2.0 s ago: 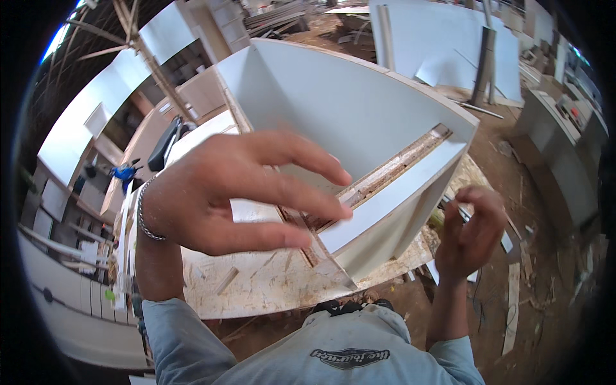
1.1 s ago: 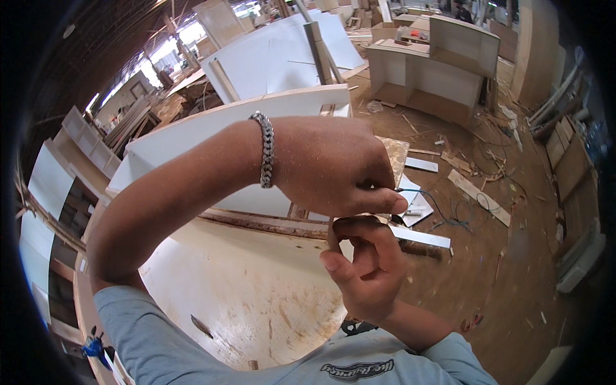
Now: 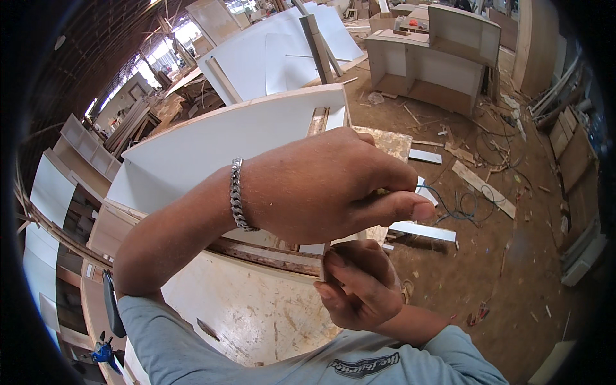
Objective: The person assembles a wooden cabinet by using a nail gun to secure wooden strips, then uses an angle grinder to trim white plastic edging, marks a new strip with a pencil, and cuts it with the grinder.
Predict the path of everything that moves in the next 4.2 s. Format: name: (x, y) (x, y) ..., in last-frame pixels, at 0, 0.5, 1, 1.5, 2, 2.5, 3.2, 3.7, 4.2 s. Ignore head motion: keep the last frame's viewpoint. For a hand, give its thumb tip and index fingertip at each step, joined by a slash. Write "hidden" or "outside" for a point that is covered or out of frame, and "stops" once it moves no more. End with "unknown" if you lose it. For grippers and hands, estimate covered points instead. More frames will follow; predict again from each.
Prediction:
green pneumatic nail gun: (370, 187) (370, 187) (366, 185) (364, 183) (363, 183) (372, 176) (450, 328) (343, 381) (339, 370)
left hand: (414, 217)/(371, 213) (360, 61)/(391, 124) outside/(309, 21) (316, 32)/(315, 49) (299, 63)/(292, 73) (287, 42)/(278, 55) (399, 206)/(386, 194) (392, 195)/(402, 195) (388, 204)/(397, 198)
right hand: (314, 282)/(322, 256) (389, 241)/(402, 223) (379, 198)/(380, 186) (379, 193)/(378, 181) (373, 194)/(371, 184) (380, 192)/(379, 183) (423, 330)/(449, 312) (364, 365)/(384, 354) (362, 369)/(383, 354)

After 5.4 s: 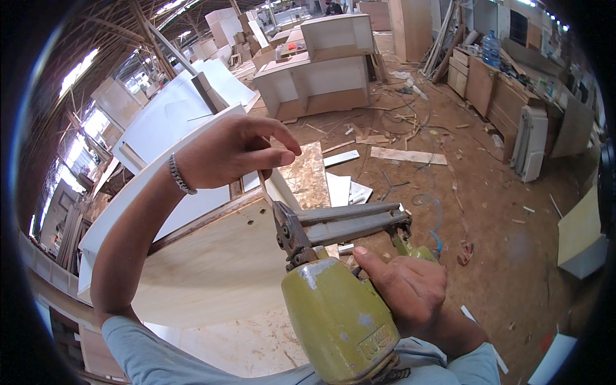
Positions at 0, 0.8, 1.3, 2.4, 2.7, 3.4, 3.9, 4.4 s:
green pneumatic nail gun: (337, 294) (340, 294) (345, 289) (364, 290) (358, 290) (446, 229) (381, 200) (316, 163)
left hand: (290, 161)/(289, 156) (291, 159)/(292, 154) (293, 156)/(296, 151) (296, 149)/(298, 145) (294, 153)/(295, 149) (291, 153)/(292, 152) (269, 212)/(221, 169) (256, 224)/(225, 209)
right hand: (365, 292)/(362, 246) (363, 286)/(359, 244) (352, 285)/(352, 245) (352, 285)/(357, 249) (346, 287)/(350, 250) (433, 258)/(444, 233) (389, 212)/(386, 200) (332, 165)/(321, 158)

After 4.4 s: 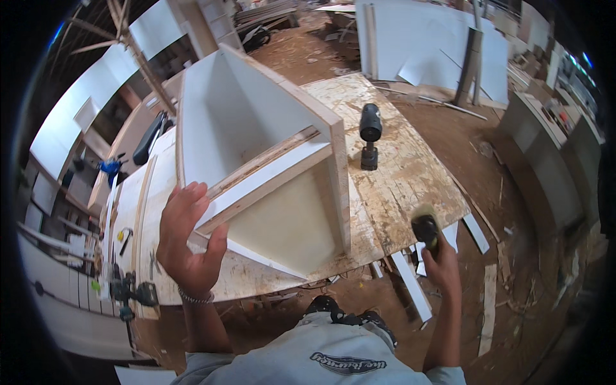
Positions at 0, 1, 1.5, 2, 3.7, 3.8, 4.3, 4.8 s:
green pneumatic nail gun: (425, 228) (406, 192) stops
left hand: (220, 227)/(200, 200) (226, 249)/(187, 257) (222, 241)/(180, 250) (226, 240)/(195, 244) (259, 293)/(248, 281) (249, 276)/(240, 273) (269, 215)/(270, 173) (255, 223)/(252, 204)
right hand: (423, 251)/(430, 234) (407, 209)/(411, 187) (405, 211)/(410, 188) (406, 209)/(411, 187) (383, 162)/(374, 151) (380, 155)/(371, 140) (327, 213)/(318, 159) (320, 220)/(315, 168)

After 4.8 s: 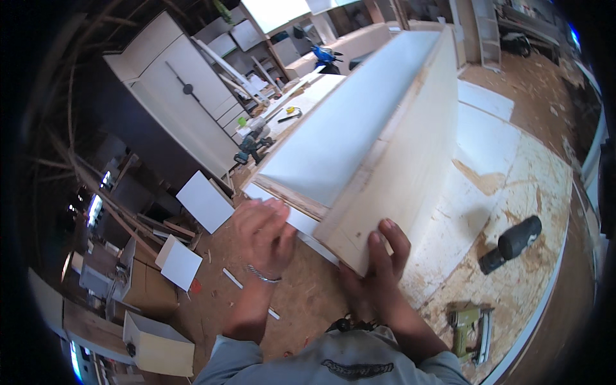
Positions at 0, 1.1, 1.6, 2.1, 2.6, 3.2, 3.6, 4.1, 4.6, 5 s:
left hand: (287, 219)/(283, 211) (242, 222)/(232, 205) (259, 210)/(262, 184) (267, 211)/(262, 186) (298, 296)/(300, 290) (291, 304)/(291, 306) (296, 294)/(298, 295) (295, 304)/(297, 303) (305, 282)/(310, 281) (303, 290)/(308, 290)
right hand: (343, 261)/(369, 233) (357, 286)/(375, 255) (348, 269)/(385, 237) (384, 261)/(426, 244) (310, 215)/(284, 188) (312, 210)/(295, 189) (312, 206)/(302, 190) (298, 196)/(278, 176) (284, 194)/(269, 180) (323, 197)/(311, 174)

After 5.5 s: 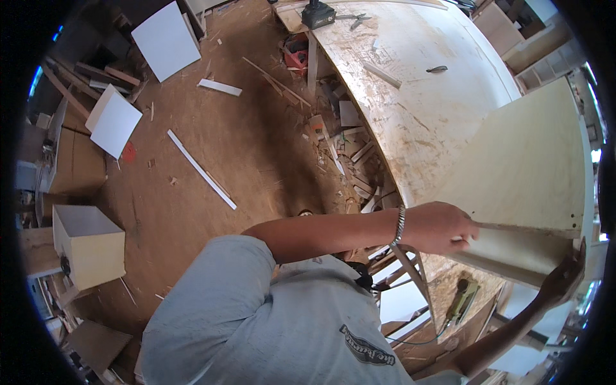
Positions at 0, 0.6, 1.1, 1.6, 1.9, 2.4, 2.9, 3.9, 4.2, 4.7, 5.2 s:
left hand: (462, 246)/(465, 239) (571, 242)/(573, 227) (565, 261)/(563, 241) (567, 258)/(569, 250) (566, 258)/(570, 251) (569, 255)/(570, 249) (577, 245)/(581, 240) (569, 243)/(580, 243) (567, 241)/(581, 250) (570, 245)/(582, 242) (575, 252)/(577, 223)
right hand: (572, 253)/(580, 243) (571, 247)/(582, 231) (570, 256)/(583, 244) (564, 267)/(577, 258) (566, 272)/(574, 266) (568, 274)/(577, 268) (558, 247)/(576, 252) (565, 257)/(578, 255) (563, 249)/(573, 246) (564, 250)/(570, 251) (556, 252)/(565, 231)

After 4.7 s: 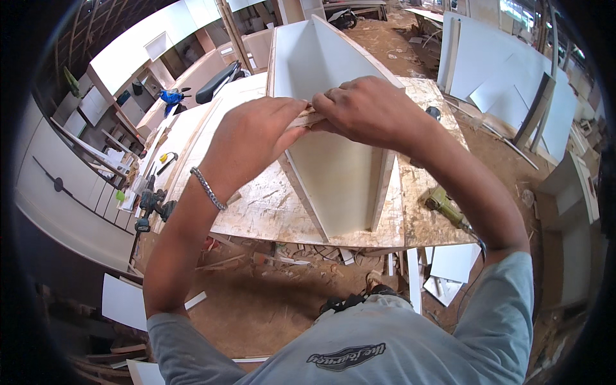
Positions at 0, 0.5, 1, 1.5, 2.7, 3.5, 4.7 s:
left hand: (299, 128)/(302, 104) (304, 121)/(303, 102) (306, 134)/(309, 102) (300, 135)/(309, 109) (331, 125)/(311, 119) (375, 131)/(350, 97) (366, 106)/(336, 100)
right hand: (323, 125)/(335, 108) (319, 141)/(324, 112) (325, 128)/(324, 101) (326, 125)/(333, 112) (327, 128)/(332, 115) (378, 153)/(391, 138) (369, 114)/(376, 100)

